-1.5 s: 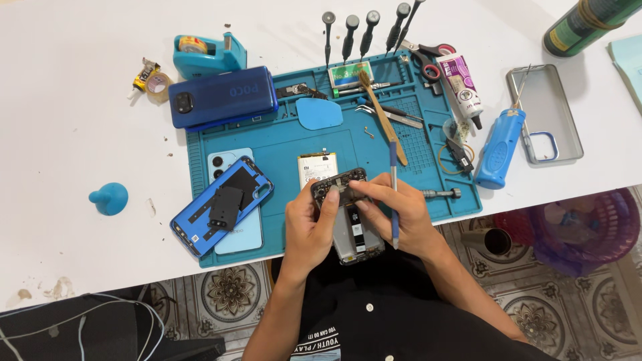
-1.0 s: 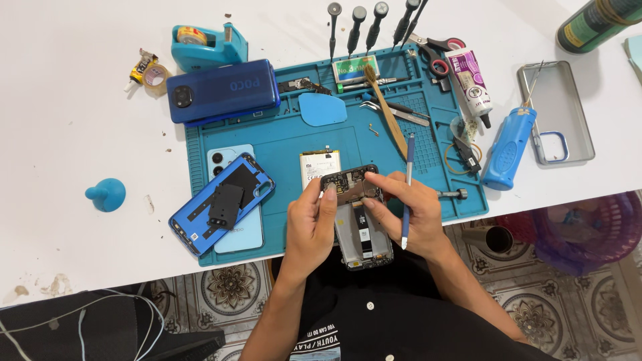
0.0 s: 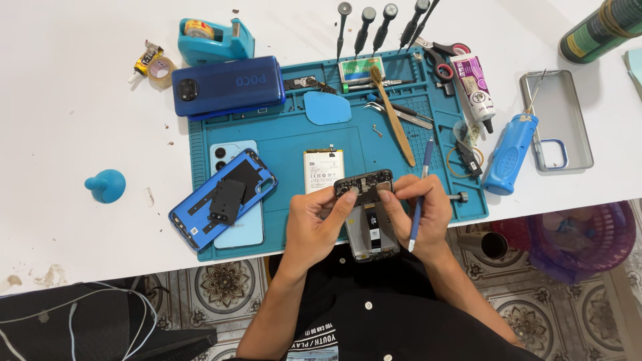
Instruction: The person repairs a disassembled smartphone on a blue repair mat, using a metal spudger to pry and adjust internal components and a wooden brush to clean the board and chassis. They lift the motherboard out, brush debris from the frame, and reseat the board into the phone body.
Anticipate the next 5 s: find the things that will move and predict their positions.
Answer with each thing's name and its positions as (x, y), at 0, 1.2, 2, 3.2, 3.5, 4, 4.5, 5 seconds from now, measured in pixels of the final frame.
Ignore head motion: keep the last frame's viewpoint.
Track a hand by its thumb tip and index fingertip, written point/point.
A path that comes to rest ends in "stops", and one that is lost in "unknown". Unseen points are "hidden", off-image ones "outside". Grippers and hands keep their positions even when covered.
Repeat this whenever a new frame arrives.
open smartphone chassis: (369, 218) (359, 230) (359, 216) (358, 220) (358, 220) (356, 219) stops
phone motherboard: (364, 189) (355, 191) (360, 175) (363, 176) (362, 177) (355, 178) (350, 174) (350, 184)
blue-handled metal spudger: (420, 196) (417, 191) (417, 184) (403, 186) (399, 188) (399, 187) (421, 189) (410, 181)
left hand: (351, 195)/(360, 198) (341, 192)/(342, 174) (344, 197)/(334, 155) (372, 215)/(341, 155) (369, 211)/(340, 155) (345, 190)/(337, 160) (337, 187)/(325, 160) (336, 188)/(340, 180)
right hand: (385, 193)/(403, 196) (371, 212)/(405, 196) (370, 191)/(403, 188) (354, 195)/(394, 202) (353, 197)/(391, 203) (369, 203)/(398, 201) (369, 206)/(407, 195) (371, 183)/(402, 182)

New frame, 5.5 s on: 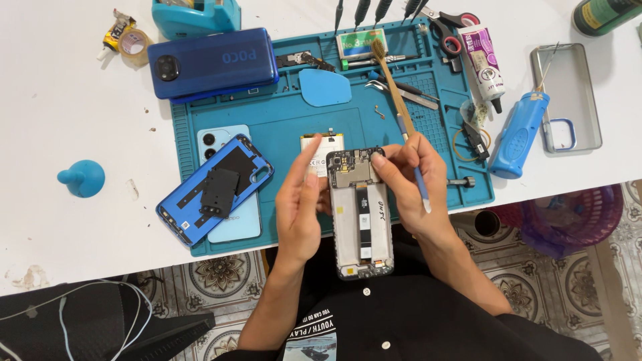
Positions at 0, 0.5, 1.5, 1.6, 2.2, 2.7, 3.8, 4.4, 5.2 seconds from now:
phone motherboard: (355, 166) (354, 164) (355, 172) (355, 175) (355, 180) (356, 160) (367, 162) (365, 147) (373, 138)
blue-handled metal spudger: (413, 163) (411, 163) (409, 171) (408, 173) (410, 176) (410, 162) (403, 149) (415, 139) (425, 139)
left hand: (318, 177)/(325, 155) (328, 179)/(326, 144) (341, 181)/(341, 170) (341, 181)/(342, 174) (340, 181)/(342, 184) (349, 195)/(328, 138) (363, 213)/(338, 142) (359, 210)/(334, 141) (359, 206)/(332, 141)
right hand: (378, 159)/(407, 164) (376, 158)/(403, 163) (370, 171)/(398, 175) (370, 176)/(399, 178) (371, 177)/(401, 181) (366, 162)/(401, 161) (354, 180)/(391, 166) (370, 153)/(405, 155) (375, 144)/(413, 152)

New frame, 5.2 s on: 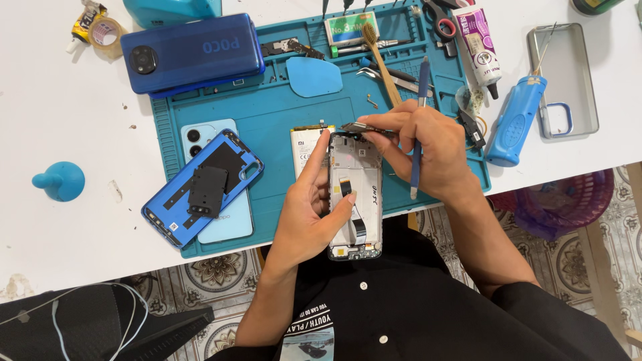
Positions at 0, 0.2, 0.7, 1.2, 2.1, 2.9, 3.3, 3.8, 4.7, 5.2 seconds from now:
phone motherboard: (365, 128) (361, 132) (353, 138) (347, 146) (347, 147) (347, 147) stops
blue-handled metal spudger: (419, 128) (419, 130) (412, 143) (397, 159) (418, 154) (417, 155) (421, 147) (420, 146) (409, 163) (419, 159)
left hand: (353, 198)/(323, 133) (352, 198)/(322, 132) (352, 198)/(322, 132) (349, 197)/(318, 129) (346, 193)/(313, 127) (348, 194)/(337, 162) (347, 194)/(335, 166) (348, 194)/(352, 160) (346, 192)/(349, 155) (346, 191)/(345, 155)
right hand: (367, 135)/(408, 142) (368, 136)/(407, 145) (365, 141)/(402, 160) (357, 167)/(393, 175) (362, 175)/(409, 170) (358, 169)/(403, 166) (361, 163)/(404, 159) (365, 157)/(400, 154) (369, 165)/(382, 155) (380, 155)/(386, 146)

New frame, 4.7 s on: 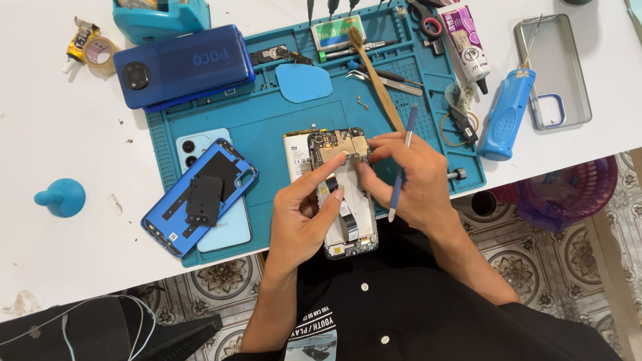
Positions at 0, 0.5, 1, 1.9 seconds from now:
right hand: (363, 166)/(375, 156) (374, 156)/(378, 147) (367, 161)/(378, 144) (369, 156)/(372, 142)

